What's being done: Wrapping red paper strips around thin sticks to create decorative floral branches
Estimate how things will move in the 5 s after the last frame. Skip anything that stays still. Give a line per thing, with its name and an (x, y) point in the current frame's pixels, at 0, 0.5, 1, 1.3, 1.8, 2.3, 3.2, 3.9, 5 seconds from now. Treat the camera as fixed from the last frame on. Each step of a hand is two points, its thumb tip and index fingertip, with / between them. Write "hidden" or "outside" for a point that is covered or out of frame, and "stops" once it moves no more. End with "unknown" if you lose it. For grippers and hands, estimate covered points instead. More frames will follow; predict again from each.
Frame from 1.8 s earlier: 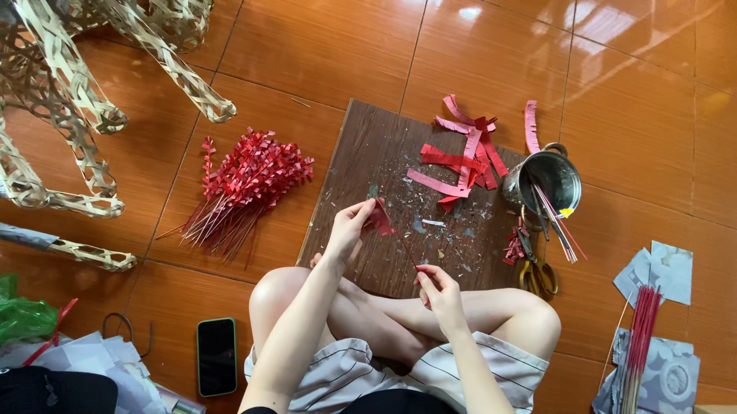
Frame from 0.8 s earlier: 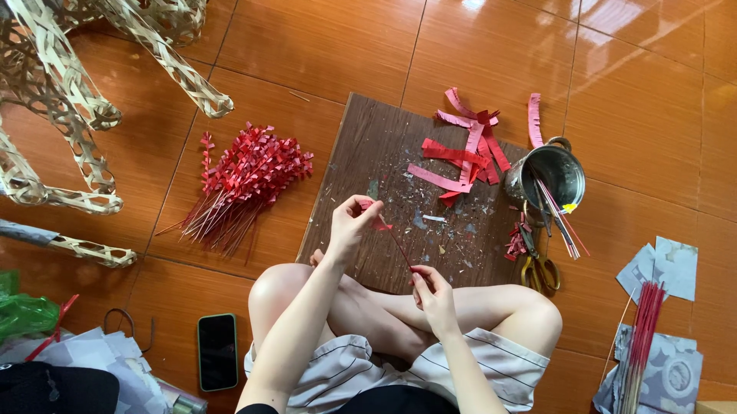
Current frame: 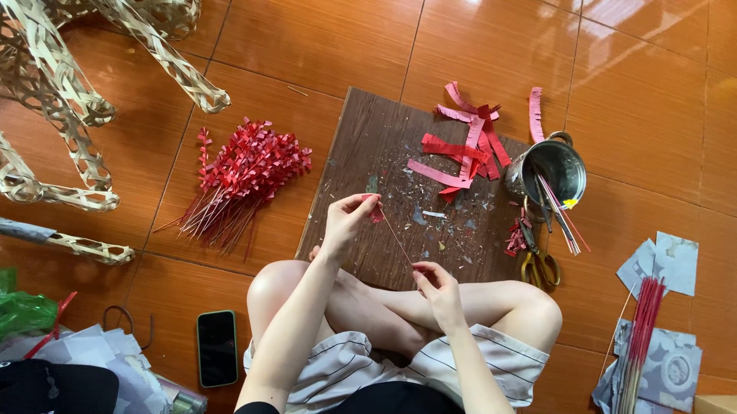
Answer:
red fringed paper strip: (374, 208) (372, 213) (387, 212) (376, 216) (378, 222) (377, 221) (380, 221) (378, 218) (383, 210)
left hand: (377, 197)/(379, 197) (385, 205)/(382, 199) (380, 201)/(378, 198) (366, 191)/(384, 191) (376, 199)/(381, 192) (383, 204)/(382, 201) (393, 212)/(391, 212) (392, 211)/(389, 208) (393, 209)/(390, 205)
right hand: (416, 275)/(414, 268) (420, 269)/(417, 263) (411, 273)/(403, 269) (410, 274)/(404, 270) (408, 277)/(399, 275) (405, 282)/(398, 278) (405, 275)/(408, 272) stops

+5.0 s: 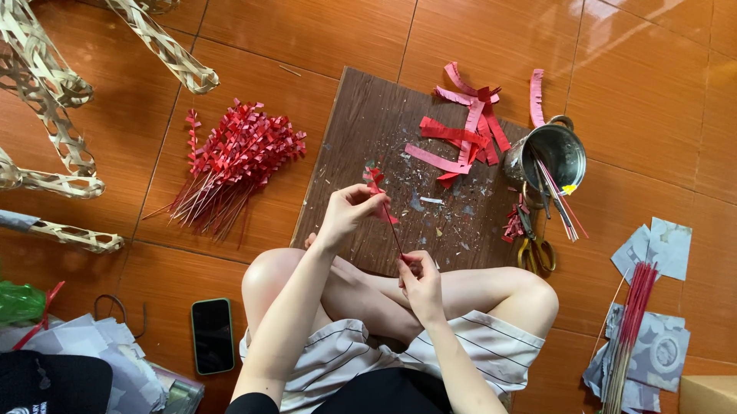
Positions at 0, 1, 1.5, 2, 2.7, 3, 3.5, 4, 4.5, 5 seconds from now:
thin red stick: (391, 225) (391, 226) (395, 225) (397, 221) (400, 221) (401, 221) (398, 219) (399, 221) (404, 233) (401, 226)
red fringed paper strip: (380, 198) (379, 194) (384, 195) (386, 194) (393, 197) (395, 196) (390, 198) (390, 195) (381, 203) (375, 201)
left hand: (391, 196)/(388, 192) (389, 202)/(382, 187) (397, 211)/(391, 198) (399, 212)/(396, 210) (404, 219)/(403, 216) (406, 225)/(403, 218) (403, 221)/(401, 209) (405, 227)/(402, 214) (413, 233)/(407, 229) (402, 224)/(394, 222)
right hand: (401, 264)/(402, 262) (404, 259)/(401, 255) (403, 259)/(405, 258) (403, 257)/(409, 254) (403, 255)/(404, 253) (404, 255)/(409, 253) (411, 252)/(407, 247) (410, 252)/(413, 249) (424, 250)/(424, 247) (570, 197)/(573, 199)

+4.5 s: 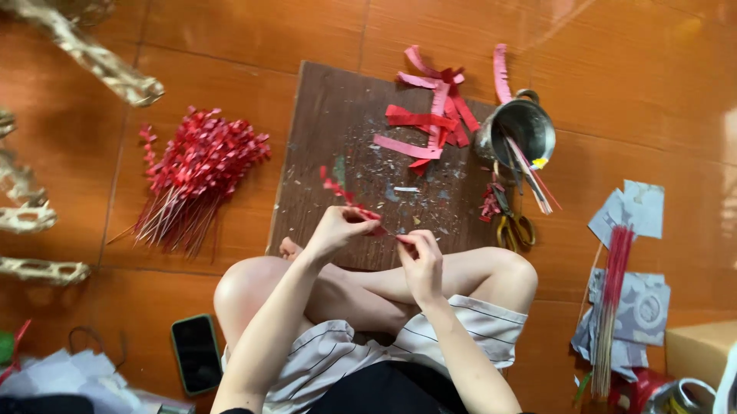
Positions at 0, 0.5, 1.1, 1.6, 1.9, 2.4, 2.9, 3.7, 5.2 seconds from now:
thin red stick: (378, 228) (374, 221) (369, 196) (356, 183) (354, 186) (350, 185) (355, 186) (357, 194) (358, 200)
red fringed paper strip: (350, 200) (344, 198) (338, 183) (311, 183) (307, 183) (305, 184) (307, 183) (314, 187) (333, 170)
thin glue applicator stick: hidden hidden (524, 162) (416, 223) (410, 224) (410, 223) (414, 221) (520, 164) hidden
left hand: (385, 226)/(380, 223) (374, 218)/(367, 217) (374, 195)/(366, 197) (339, 184)/(339, 184) (337, 187)/(340, 182) (335, 185)/(337, 182) (337, 185)/(338, 183) (354, 190)/(352, 188) (361, 200)/(360, 198)
right hand: (400, 242)/(400, 239) (543, 171)/(545, 172) (538, 186)/(535, 187) (468, 262)/(462, 260) (458, 258)/(455, 257) (465, 259)/(459, 260) (465, 257)/(458, 260) (539, 189)/(555, 180) (375, 225)/(371, 220)

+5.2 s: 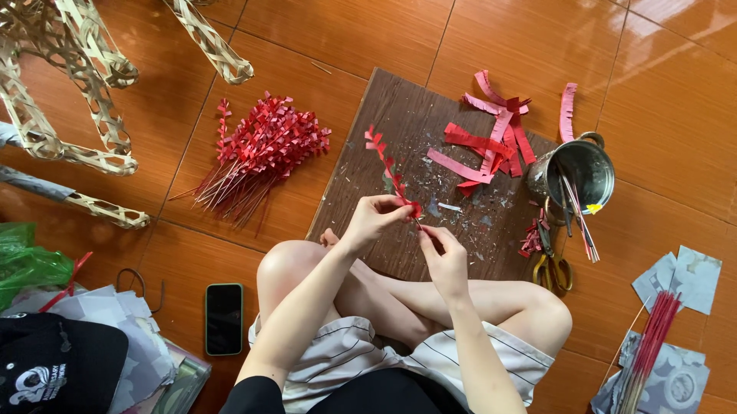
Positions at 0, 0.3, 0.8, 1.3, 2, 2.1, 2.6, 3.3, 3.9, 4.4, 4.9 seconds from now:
thin red stick: (409, 207) (411, 205) (411, 202) (415, 201) (413, 203) (410, 201) (392, 193) hidden hidden hidden hidden
red fringed paper strip: (391, 174) (398, 170) (404, 166) (415, 162) (417, 161) (414, 159) (392, 149) hidden hidden hidden hidden
pink-red fringed paper strip: (458, 168) (458, 168) (458, 168) (458, 168) (458, 168) (458, 168) (458, 168) (458, 168) (458, 168) (454, 168) (410, 207)
left hand: (412, 207)/(411, 205) (414, 209)/(413, 206) (417, 212)/(415, 208) (420, 217)/(419, 212) (415, 216)/(415, 212) (414, 215)/(414, 211) (393, 204)/(392, 199) (259, 179)/(248, 166) (392, 260)/(391, 239) (430, 200)/(438, 208) (378, 164)/(384, 153)
right hand: (421, 234)/(418, 229) (419, 233)/(415, 230) (414, 231)/(420, 231) (410, 243)/(410, 241) (406, 249)/(410, 247) (407, 249)/(406, 246) (383, 235)/(393, 238) (429, 267)/(433, 264) (492, 183)/(491, 192) (465, 179)/(462, 178) (441, 227)/(437, 228)

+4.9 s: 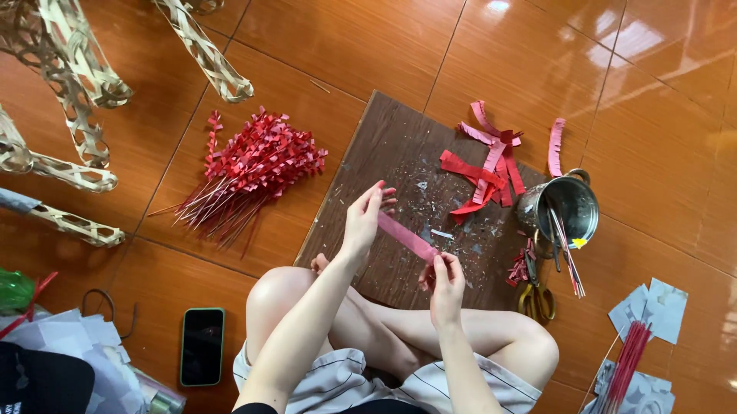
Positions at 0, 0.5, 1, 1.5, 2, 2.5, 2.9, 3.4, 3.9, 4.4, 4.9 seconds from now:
pink-red fringed paper strip: (407, 237) (421, 227) (404, 232) (402, 220) (379, 191) (388, 216) (384, 204) (387, 199) (387, 214) (391, 216) (395, 219)
pink-red fringed paper strip: hidden hidden hidden (434, 242) (455, 212) stops
thin red stick: hidden hidden hidden hidden hidden hidden (578, 226) (578, 217) (497, 238) (419, 252) (418, 258)
left hand: (379, 194)/(384, 183) (400, 214)/(396, 197) (407, 237)/(399, 236) (399, 214)/(400, 211) (374, 196)/(374, 191) (378, 197)/(380, 194) (387, 196)/(389, 194) (381, 195)/(378, 193) (391, 206)/(387, 206) (387, 207)/(389, 207) (388, 212)/(393, 211)
right hand: (438, 259)/(433, 259) (454, 258)/(455, 249) (411, 245)/(419, 227) (462, 218)/(461, 217) (527, 226)/(531, 222) (572, 254)/(574, 253) (594, 248)/(589, 250) (592, 247)/(588, 248) (509, 283)/(501, 280) (445, 301)/(436, 298) (438, 299)/(428, 298)

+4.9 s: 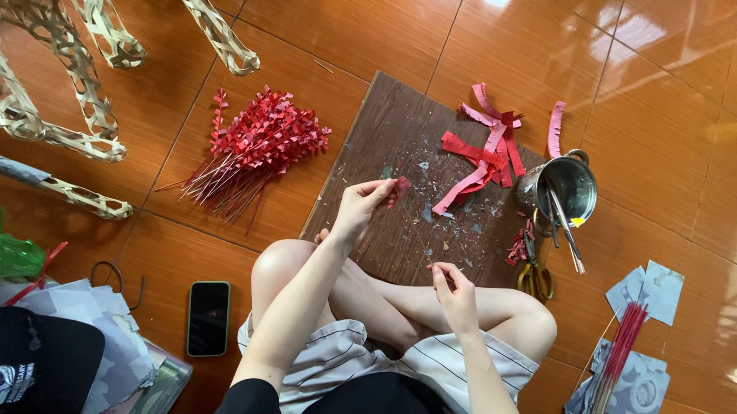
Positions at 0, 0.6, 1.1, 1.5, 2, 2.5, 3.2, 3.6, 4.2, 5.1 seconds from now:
pink-red fringed paper strip: (397, 191) (400, 193) (398, 194) (400, 195) (403, 199) (407, 205) (401, 193) (400, 196) (401, 202) (408, 201)
left hand: (390, 182)/(396, 182) (395, 190)/(397, 181) (396, 190)/(397, 184) (389, 185)/(391, 183) (389, 184)/(390, 183) (392, 187)/(390, 189) (399, 192)/(399, 187) (397, 194)/(399, 189) (399, 189)/(399, 189) (401, 198)/(401, 188)
right hand: (437, 270)/(428, 269) (441, 271)/(431, 271) (442, 269)/(435, 267) (434, 266)/(433, 262) (427, 263)/(425, 257) (422, 267)/(417, 264) (420, 266)/(420, 261) (423, 262)/(427, 263) (423, 263)/(419, 260) (415, 269)/(414, 265)

